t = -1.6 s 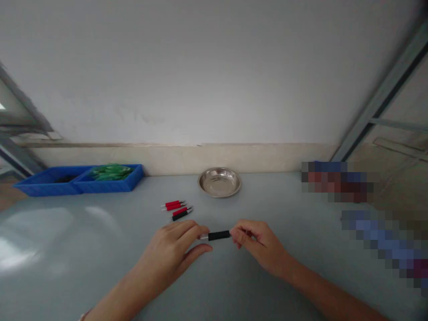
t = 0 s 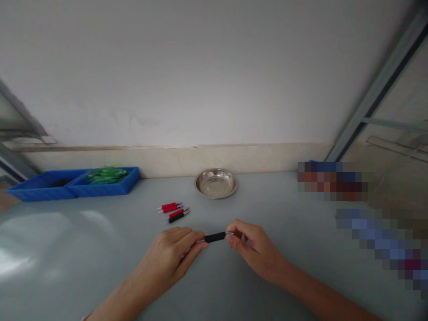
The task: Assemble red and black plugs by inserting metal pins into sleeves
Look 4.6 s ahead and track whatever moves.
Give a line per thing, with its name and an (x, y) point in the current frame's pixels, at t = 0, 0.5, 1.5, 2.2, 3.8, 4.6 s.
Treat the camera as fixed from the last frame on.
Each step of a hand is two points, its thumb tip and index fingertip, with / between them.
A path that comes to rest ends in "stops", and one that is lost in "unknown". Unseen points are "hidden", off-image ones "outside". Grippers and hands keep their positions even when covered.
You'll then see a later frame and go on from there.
clear barrel with black sleeve: (213, 238) (214, 239) (213, 238) (213, 240) (158, 198) (161, 205)
small metal tip: (229, 234) (230, 235) (228, 234) (229, 235) (253, 228) (253, 228)
left hand: (204, 244)/(207, 241) (205, 245)/(207, 241) (205, 246)/(207, 242) (206, 246)/(207, 242) (155, 201)/(151, 201) (155, 205)/(158, 202)
right hand: (226, 236)/(231, 247) (229, 227)/(232, 250) (226, 239)/(223, 238) (226, 236)/(227, 236) (301, 179)/(308, 173) (327, 175)/(338, 170)

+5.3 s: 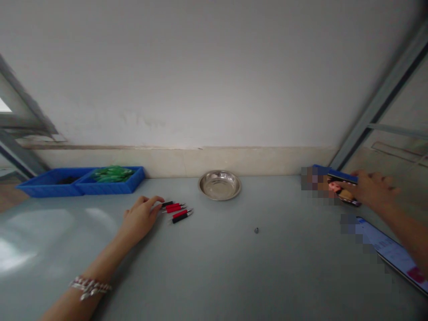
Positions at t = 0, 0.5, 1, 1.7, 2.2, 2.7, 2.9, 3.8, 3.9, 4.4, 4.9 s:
clear barrel with black sleeve: (179, 218) (179, 218) (179, 218) (179, 218) (179, 222) (180, 221) (180, 222) (226, 248) (226, 249) (226, 248) (226, 245)
small metal tip: (190, 213) (190, 213) (190, 213) (190, 213) (190, 217) (191, 214) (190, 214) (242, 244) stops
left hand: (159, 204)/(163, 200) (164, 206)/(166, 201) (181, 220)/(183, 218) (181, 221)/(181, 218) (180, 225)/(180, 220) (179, 227)/(175, 223) (176, 228)/(173, 225) (215, 254)/(215, 256) (217, 256)/(216, 258) (217, 253)/(212, 264) (217, 250)/(212, 260)
right hand: (342, 178)/(355, 176) (337, 180)/(352, 175) (322, 174)/(334, 165) (253, 220)/(250, 215) (254, 225)/(248, 220) (253, 227)/(247, 223) (252, 228)/(246, 224) (239, 251)/(237, 253) (240, 248)/(242, 257) (240, 247)/(242, 257) (241, 241)/(243, 253)

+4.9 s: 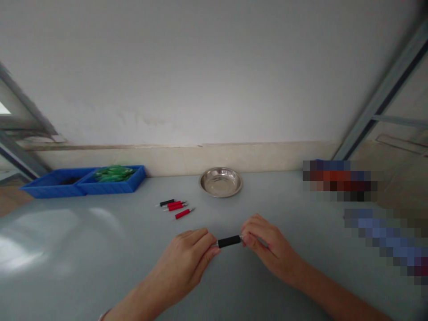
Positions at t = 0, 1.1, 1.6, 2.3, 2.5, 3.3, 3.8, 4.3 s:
clear barrel with black sleeve: (227, 242) (227, 239) (226, 240) (226, 240) (225, 238) (167, 194) (165, 199) hidden
left hand: (219, 247)/(214, 257) (217, 245)/(214, 257) (217, 246)/(216, 255) (215, 246)/(218, 244) (214, 246)/(219, 241) (162, 197)/(161, 195) (157, 202)/(158, 199) unknown
right hand: (243, 237)/(245, 248) (242, 238)/(239, 238) (244, 241)/(240, 241) (242, 240)/(239, 239) (242, 241)/(239, 241) (244, 237)/(242, 239) (244, 234)/(246, 243) (243, 236)/(245, 244)

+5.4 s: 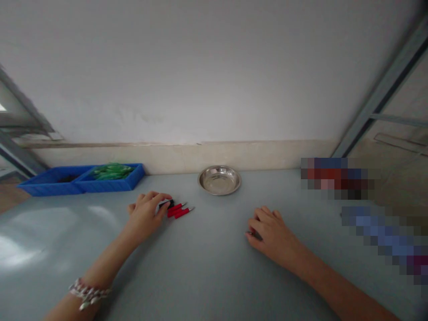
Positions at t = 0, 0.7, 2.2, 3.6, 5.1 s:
clear barrel with red sleeve: (181, 213) (181, 213) (185, 222) stops
small metal tip: (249, 232) hidden (257, 219) stops
small metal tip: (192, 209) (192, 209) (196, 216) stops
left hand: (170, 203)/(172, 200) (179, 220)/(184, 212) (183, 224)/(185, 215) (179, 226)/(184, 221) (178, 230)/(182, 221)
right hand: (251, 232)/(254, 235) (249, 232)/(247, 223) (255, 222)/(251, 223) unknown

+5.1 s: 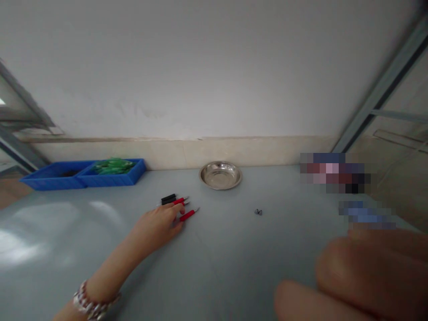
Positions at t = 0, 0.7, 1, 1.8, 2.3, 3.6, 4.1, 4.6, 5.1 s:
clear barrel with red sleeve: (187, 216) (188, 216) (187, 217) (222, 231) (223, 225) (222, 225) (223, 223) (226, 221) (226, 226)
small metal tip: (197, 210) (198, 210) (197, 211) (235, 227) (237, 222) (236, 221) (237, 220) (240, 216) (239, 220)
left hand: (180, 223)/(183, 215) (178, 221)/(177, 223) (178, 224)/(175, 224) (211, 234)/(209, 240) (212, 230)/(212, 233) (213, 229)/(210, 236) (214, 227)/(210, 238) (217, 226)/(214, 237) (220, 230)/(212, 248)

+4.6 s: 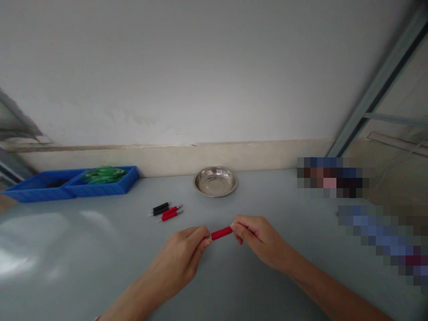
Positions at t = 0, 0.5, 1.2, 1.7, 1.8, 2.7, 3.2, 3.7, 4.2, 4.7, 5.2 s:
clear barrel with red sleeve: (220, 234) (219, 239) (215, 237) (215, 237) (215, 236) (217, 237) (214, 238) (161, 198) (157, 205) (160, 205) (162, 204)
small metal tip: (234, 228) (233, 232) (231, 232) (231, 235) (231, 234) (233, 232) (230, 233) (230, 237) stops
left hand: (210, 240)/(207, 252) (213, 245)/(205, 264) (206, 231)/(196, 261) (206, 233)/(199, 257) (206, 234)/(200, 258) (210, 239)/(202, 263) (204, 231)/(197, 263) (154, 204)/(154, 202) (148, 208)/(150, 206) (148, 209)/(154, 204) (156, 205)/(161, 204)
right hand: (231, 226)/(241, 245) (230, 228)/(242, 247) (229, 235)/(228, 239) (225, 242)/(225, 242) (227, 237)/(226, 243) (228, 230)/(227, 232) (229, 237)/(227, 235) (230, 241)/(227, 241) (231, 243)/(227, 245) stops

